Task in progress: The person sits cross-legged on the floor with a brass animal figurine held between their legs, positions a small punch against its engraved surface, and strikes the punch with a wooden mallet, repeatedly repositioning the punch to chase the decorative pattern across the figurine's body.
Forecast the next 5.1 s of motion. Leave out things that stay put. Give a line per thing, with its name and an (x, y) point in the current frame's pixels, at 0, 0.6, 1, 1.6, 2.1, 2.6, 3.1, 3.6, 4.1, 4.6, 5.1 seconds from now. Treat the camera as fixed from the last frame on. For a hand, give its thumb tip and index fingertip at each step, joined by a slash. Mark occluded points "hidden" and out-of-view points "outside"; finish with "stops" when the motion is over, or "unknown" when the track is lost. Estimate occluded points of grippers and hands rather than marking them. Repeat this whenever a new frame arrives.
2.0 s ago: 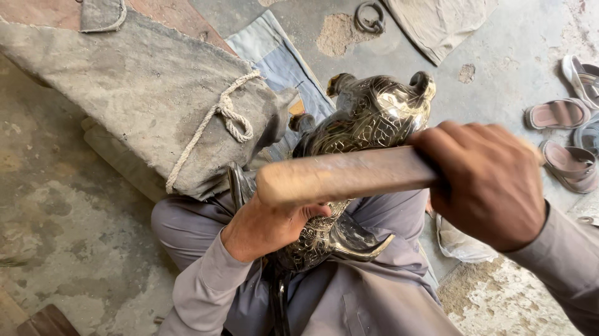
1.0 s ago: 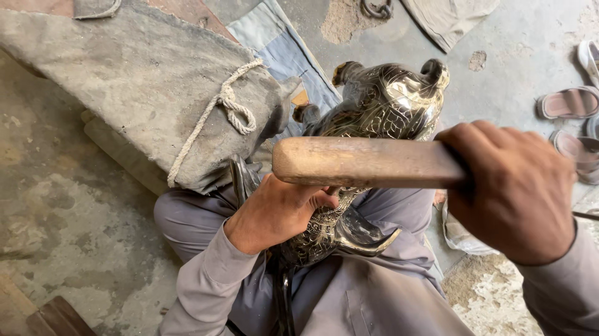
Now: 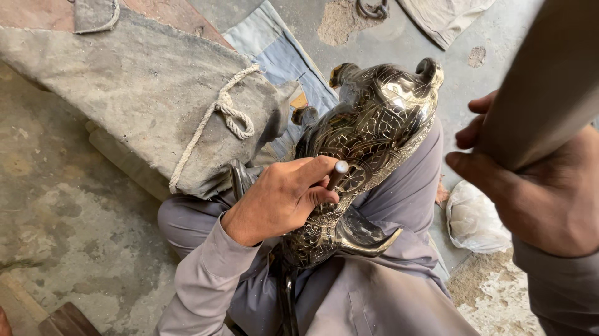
wooden mallet stick: (543, 89) (488, 84) (402, 150) (440, 125) (425, 150) (423, 156) (424, 162) (542, 138) (438, 145) (432, 162) (427, 161)
small metal punch: (335, 178) (333, 177) (332, 181) (339, 176) (340, 176) (342, 176) (349, 174) (355, 169) (357, 171) stops
left hand: (339, 193)/(340, 167) (332, 192)/(336, 169) (333, 191)/(338, 165) (336, 190)/(340, 167) (333, 189)/(347, 158) (330, 182)/(352, 150) (337, 180)/(360, 153) (330, 180)/(356, 156) (327, 180)/(366, 158) (327, 176)/(361, 162) (333, 175)/(366, 157)
right hand: (456, 159)/(469, 128) (425, 159)/(435, 139) (443, 166)/(445, 140) (444, 170)/(452, 147) (454, 172)/(461, 146) (451, 180)/(456, 158) (446, 179)/(454, 160) (462, 174)/(480, 148) (446, 182)/(455, 159) (444, 185)/(461, 172) (449, 184)/(461, 165)

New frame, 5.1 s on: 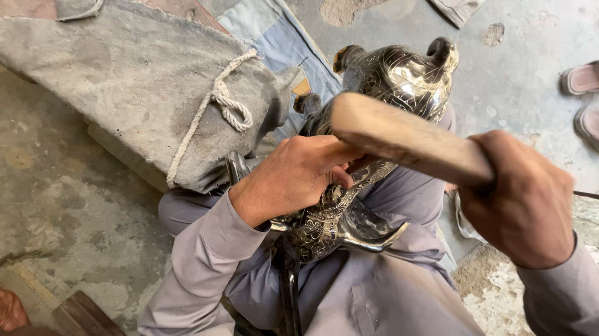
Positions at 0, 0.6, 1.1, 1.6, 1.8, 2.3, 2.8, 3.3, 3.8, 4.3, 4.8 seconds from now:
wooden mallet stick: (436, 151) (449, 149) (485, 88) (516, 84) (449, 111) (495, 83) (441, 91) (458, 116) (416, 200) (473, 155) (572, 86)
small metal punch: (358, 166) (360, 169) (356, 136) (356, 133) (348, 135) (347, 140) (345, 137) (285, 125) (354, 152) (371, 134) (392, 142)
left hand: (336, 167)/(370, 148) (348, 171)/(374, 150) (356, 163)/(347, 135) (348, 158)/(344, 135) (344, 157)/(341, 138) (340, 164)/(340, 139) (341, 162)/(340, 136) (309, 138)/(294, 124) (361, 172)/(342, 153) (387, 161)/(365, 134) (399, 168)/(395, 128)
right hand: (459, 176)/(473, 155) (473, 168)/(484, 139) (451, 157)/(490, 124) (463, 146)/(508, 99) (444, 154)/(466, 108) (464, 149)/(484, 105) (449, 147)/(467, 107) (447, 188)/(458, 164) (415, 235)/(413, 218) (441, 212)/(448, 189) (508, 178)/(533, 136)

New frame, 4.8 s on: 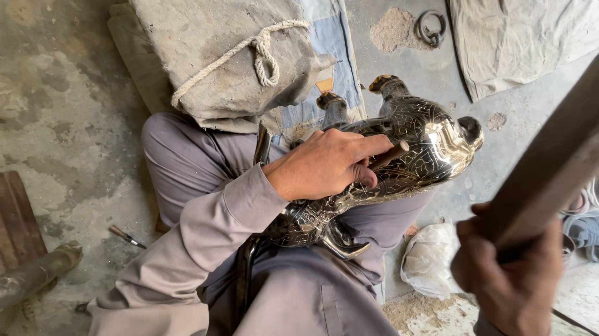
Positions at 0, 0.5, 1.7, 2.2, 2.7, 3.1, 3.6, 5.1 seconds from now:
wooden mallet stick: (543, 173) (507, 154) (459, 153) (455, 147) (454, 139) (430, 161) (425, 168) (403, 162)
small metal punch: (386, 158) (386, 165) (372, 160) (364, 155) (356, 150) (359, 156) (355, 160) (334, 160)
left hand: (382, 182)/(394, 147) (374, 185)/(388, 158) (367, 181)/(373, 155) (362, 178)/(359, 154) (357, 174)/(349, 152) (353, 172)/(352, 153) (354, 177)/(354, 153) (343, 175)/(333, 155)
right hand: (465, 228)/(497, 203) (450, 222)/(495, 182) (453, 218)/(484, 169) (449, 210)/(471, 162) (457, 201)/(477, 155) (456, 198)/(467, 158) (454, 202)/(459, 162) (451, 176)/(457, 143)

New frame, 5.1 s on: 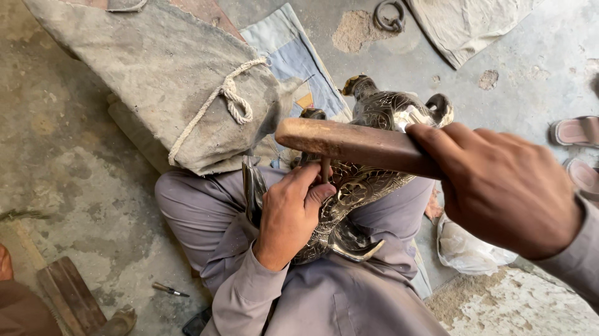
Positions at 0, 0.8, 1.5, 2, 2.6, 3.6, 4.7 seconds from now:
wooden mallet stick: (393, 152) (384, 148) (383, 106) (374, 119) (375, 138) (383, 138) (392, 169)
small metal punch: (325, 171) (320, 170) (323, 173) (315, 174) (314, 180) (317, 186) (317, 199)
left hand: (336, 182)/(324, 166) (333, 181)/(317, 171) (334, 185)/(322, 172) (330, 188)/(317, 175) (330, 193)/(316, 183) (331, 196)/(319, 186) (328, 204)/(315, 196)
right hand: (442, 153)/(438, 119) (424, 140)/(414, 102) (428, 143)/(415, 106) (418, 137)/(407, 109) (425, 145)/(406, 116) (436, 154)/(426, 123) (419, 169)/(416, 142)

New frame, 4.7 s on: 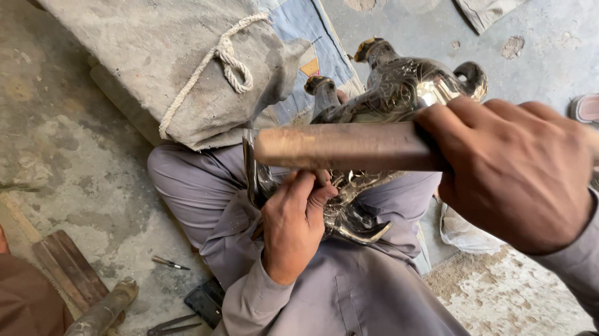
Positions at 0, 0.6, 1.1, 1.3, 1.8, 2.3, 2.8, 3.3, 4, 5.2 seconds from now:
wooden mallet stick: (407, 147) (419, 158) (454, 153) (452, 148) (513, 104) (489, 108) (449, 165) (474, 158) (447, 171) (470, 189)
small metal punch: (323, 178) (319, 181) (299, 151) (317, 130) (346, 137) (348, 147) (313, 148) (328, 175) (325, 178) hidden
left hand: (335, 184)/(320, 175) (331, 186)/(314, 179) (322, 168)/(309, 145) (328, 156)/(324, 133) (340, 162)/(336, 147) (337, 170)/(344, 146) (327, 169)/(315, 148) (335, 188)/(335, 163) (329, 186)/(330, 169) (329, 191)/(335, 172)
right hand: (437, 148)/(437, 117) (444, 151)/(444, 133) (438, 185)/(461, 161) (438, 188)/(462, 169) (466, 163)/(500, 135) (457, 173)/(481, 136) (453, 190)/(478, 153) (478, 155)/(483, 139) (467, 178)/(477, 155) (470, 182)/(486, 159)

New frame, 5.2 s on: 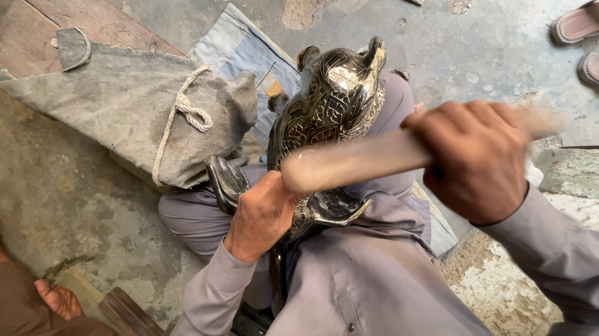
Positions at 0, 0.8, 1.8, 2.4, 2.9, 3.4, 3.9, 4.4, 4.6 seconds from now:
wooden mallet stick: (416, 147) (415, 151) (431, 140) (397, 131) (440, 126) (420, 130) (418, 144) (426, 151) (415, 151)
small metal punch: hidden hidden (302, 172) (298, 170) (303, 174) (308, 179) (308, 182) stops
right hand: (416, 141)/(416, 116) (433, 148)/(421, 124) (447, 135)/(442, 118) (420, 134)/(418, 115) (459, 113)/(455, 98) (410, 136)/(419, 116) (429, 152)/(414, 123) (415, 150)/(416, 134) (409, 147)/(416, 135)

